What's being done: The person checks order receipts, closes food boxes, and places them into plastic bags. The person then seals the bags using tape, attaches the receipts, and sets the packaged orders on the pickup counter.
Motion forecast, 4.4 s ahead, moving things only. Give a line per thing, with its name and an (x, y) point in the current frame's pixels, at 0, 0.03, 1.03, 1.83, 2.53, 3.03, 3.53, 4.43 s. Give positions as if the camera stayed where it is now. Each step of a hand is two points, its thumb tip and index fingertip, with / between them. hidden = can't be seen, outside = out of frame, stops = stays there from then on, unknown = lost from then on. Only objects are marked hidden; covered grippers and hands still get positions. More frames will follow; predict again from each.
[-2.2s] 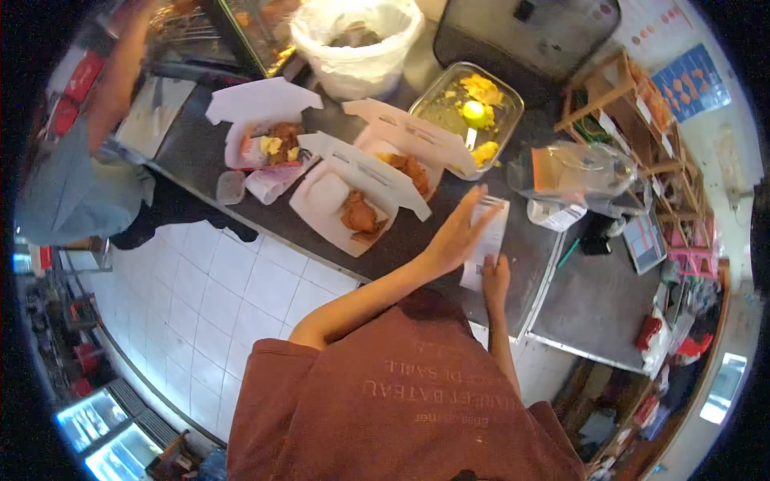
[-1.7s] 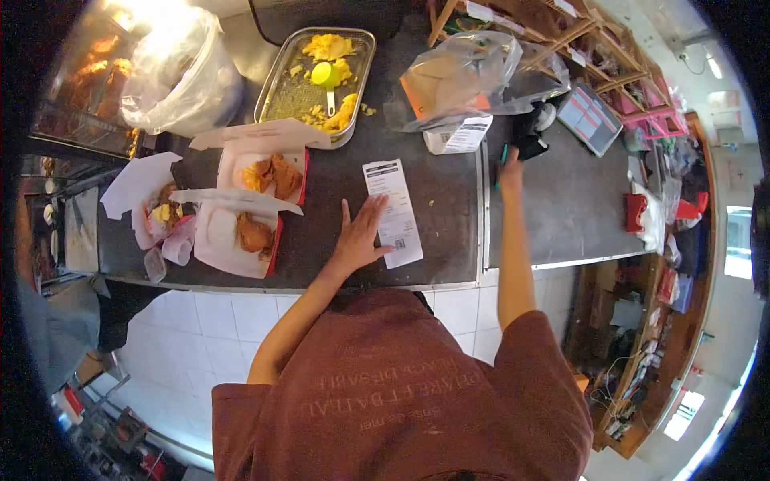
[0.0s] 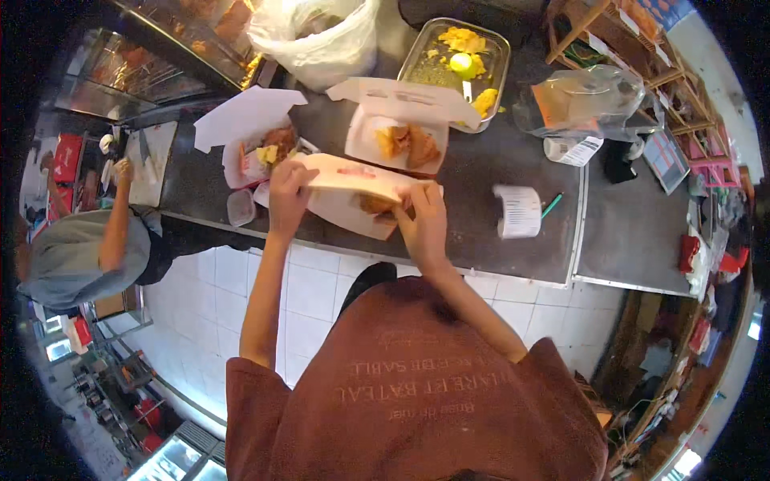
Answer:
pink and red chicken box: (355, 197) (357, 193) (408, 223) (416, 231) (415, 220) (453, 210) (464, 204) (463, 206)
left hand: (310, 189)/(308, 164) (312, 192)/(310, 170) (367, 234)/(364, 196) (377, 242)/(379, 208) (395, 260)/(410, 229) (435, 247)/(440, 226) (443, 239)/(449, 219) (454, 245)/(456, 222)
right hand: (399, 214)/(404, 196) (398, 219)/(403, 203) (460, 235)/(466, 211) (449, 261)/(462, 228) (449, 239)/(465, 209) (630, 160)/(621, 170) (614, 176)/(606, 188) (605, 195)/(597, 213)

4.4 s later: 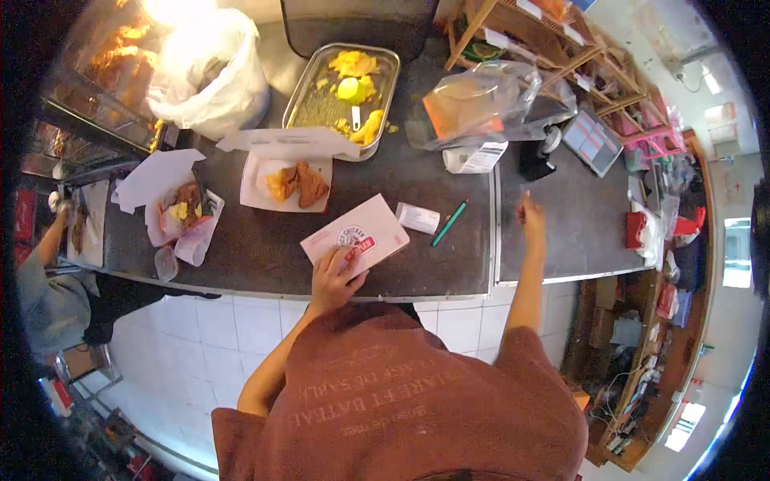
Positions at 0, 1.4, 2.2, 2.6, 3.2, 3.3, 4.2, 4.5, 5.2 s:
pink and red chicken box: (355, 238) (380, 228) stops
pink and red chicken box: (286, 177) (294, 186) (347, 241) (333, 225) (340, 232) (338, 232) (344, 226) stops
left hand: (362, 274)/(358, 252) (252, 217)/(253, 226) (309, 256)/(292, 247) (283, 225)/(279, 213) (320, 268)/(293, 230) (322, 267)/(294, 228) (333, 265)/(337, 240) (330, 265)/(331, 241) (345, 264)/(347, 238)
right hand: (525, 194)/(520, 214) (356, 167)/(367, 167) (398, 238)/(405, 223) (385, 211)/(385, 192) (385, 251)/(372, 208) (377, 254)/(365, 212) (559, 155)/(550, 165) (544, 167)/(533, 180) (358, 253)/(365, 269)

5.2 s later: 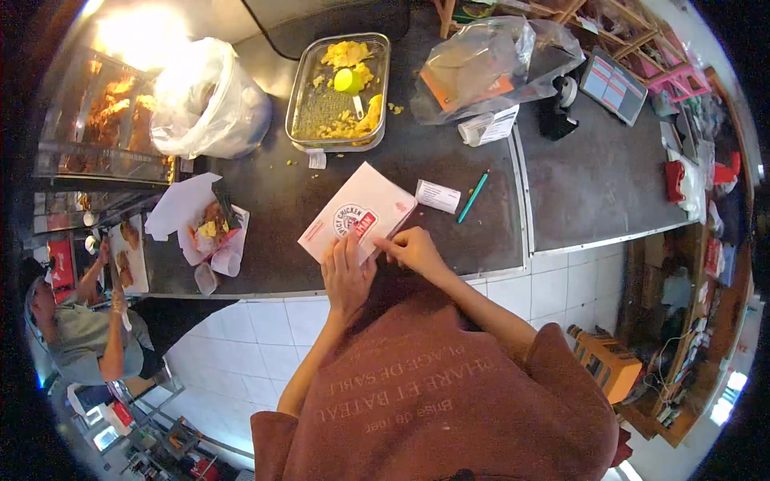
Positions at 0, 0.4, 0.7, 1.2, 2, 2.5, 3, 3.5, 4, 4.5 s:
pink and red chicken box: (398, 213) (398, 213) (398, 213) (373, 236) (558, 203) (614, 194) stops
pink and red chicken box: (357, 218) (348, 221) (343, 221) (279, 253) (516, 219) (637, 189) (630, 187) stops
red food box with rooster logo: (202, 230) (202, 230) (202, 230) (202, 230) (202, 230) (202, 230) (202, 230) (207, 225) (270, 192) (300, 196)
white order receipt: (438, 196) (428, 194) (433, 182) (388, 240) hidden hidden hidden hidden hidden hidden
long white order receipt: (230, 251) (230, 251) (230, 251) (230, 251) (230, 251) (230, 251) (230, 251) (263, 241) (249, 259) (237, 278)
left hand: (368, 254)/(363, 230) (369, 248)/(363, 213) (361, 246)/(330, 190) (323, 269)/(255, 223) (480, 232)/(466, 215) (586, 245)/(594, 218) (223, 267)/(221, 267) (256, 249)/(249, 255) (241, 284)/(244, 274) (230, 289)/(219, 257)
right hand: (378, 242)/(389, 256) (433, 194)/(451, 191) (442, 183)/(460, 169) (387, 215)/(361, 190) (543, 222)/(533, 213) (642, 210)/(638, 215) (354, 153)/(351, 158) (248, 199)/(258, 196) (341, 183)/(351, 187) (371, 198)/(376, 195)

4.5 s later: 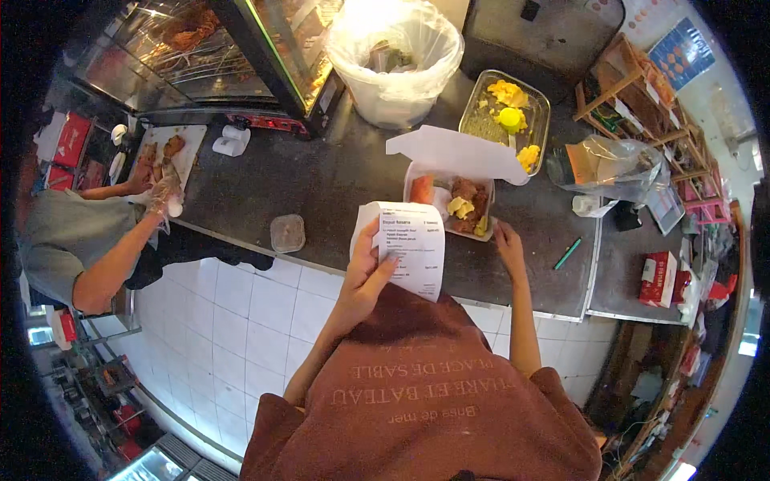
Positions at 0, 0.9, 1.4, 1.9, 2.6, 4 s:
red food box with rooster logo: (449, 197) (438, 191) stops
long white order receipt: (405, 250) (382, 235) (347, 235) (378, 222) (478, 208) (523, 237)
green pen: (567, 253) (567, 253) (567, 253) (567, 253) (567, 253) (535, 279)
left hand: (391, 259)/(383, 218) (369, 267)/(348, 208) (320, 200)/(289, 172) (344, 167)/(327, 144) (477, 159)/(495, 142) (497, 276)/(523, 221)
right hand: (493, 226)/(492, 224) (483, 198)/(478, 202) (382, 290)/(377, 284) (408, 284)/(404, 278) (478, 280)/(477, 278) (523, 260)/(519, 263)

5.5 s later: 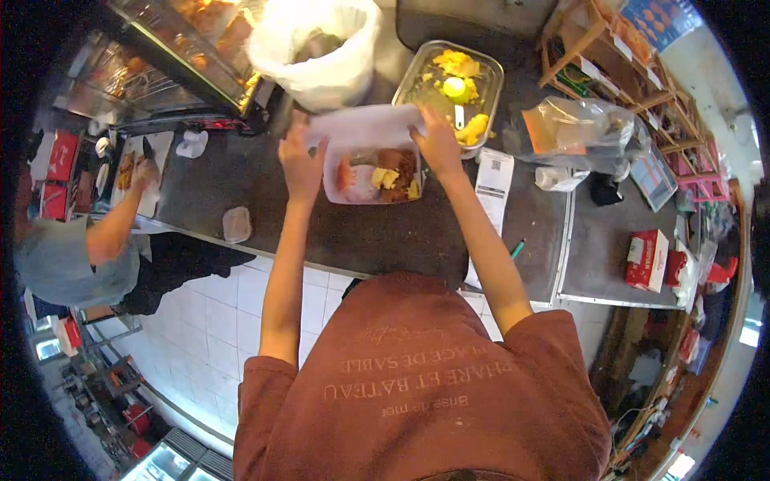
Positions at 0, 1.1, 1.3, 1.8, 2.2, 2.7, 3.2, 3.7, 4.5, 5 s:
red food box with rooster logo: (372, 168) (374, 207) (373, 207) (374, 198) (404, 206) (414, 206) (424, 207) (415, 203) stops
long white order receipt: (491, 202) (491, 202) (491, 202) (491, 202) (491, 202) (491, 202) (491, 202) (491, 202) (483, 226) (495, 262)
small clear sauce container: (237, 224) (237, 224) (237, 224) (237, 224) (237, 224) (237, 224) (237, 224) (237, 224) (397, 205) (393, 203)
left hand: (326, 146)/(305, 129) (353, 226)/(345, 192) (346, 230)/(333, 199) (356, 229)/(364, 203) (390, 243)/(402, 223) unknown
right hand: (415, 133)/(424, 111) (406, 233)/(412, 195) (403, 226)/(406, 189) (396, 220)/(400, 189) (614, 194)/(613, 199) (596, 202)/(589, 211) (438, 231)/(436, 251) (426, 235)/(432, 252) (494, 221)/(498, 220) (503, 237)/(505, 231)

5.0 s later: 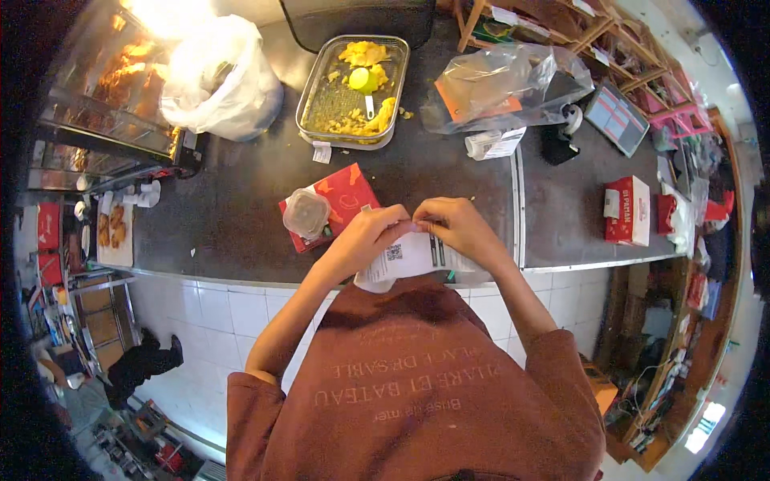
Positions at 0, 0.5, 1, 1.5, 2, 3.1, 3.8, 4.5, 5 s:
red food box with rooster logo: (332, 207) (332, 207) (332, 207) (332, 207) (332, 207) (551, 206) (567, 201) stops
long white order receipt: (411, 256) (420, 230) (356, 203) (335, 203) (335, 203) (560, 207) (578, 205) stops
green pen: (462, 255) (462, 255) (462, 255) (462, 255) (462, 255) (606, 285) (612, 200) stops
small clear sauce container: (307, 213) (307, 213) (307, 214) (316, 221) (316, 221) (564, 213) (633, 209) (633, 209) hidden
receipt stub with QR code: hidden (239, 228) (250, 252) (250, 252) (314, 267) hidden hidden hidden hidden
left hand: (406, 230)/(402, 226) (224, 199)/(227, 206) (325, 230)/(316, 190) (279, 220)/(257, 180) (256, 209)/(253, 198) (546, 214)/(525, 187) (559, 187)/(538, 170) (512, 304)/(507, 303) (536, 218)/(532, 214)
right hand: (419, 227)/(422, 219) (417, 179)/(418, 175) (356, 205)/(352, 167) (340, 237)/(334, 226) (322, 261)/(310, 258) (605, 278)/(601, 282) (648, 202)/(645, 210) (635, 192)/(643, 179) (693, 201)/(692, 199)

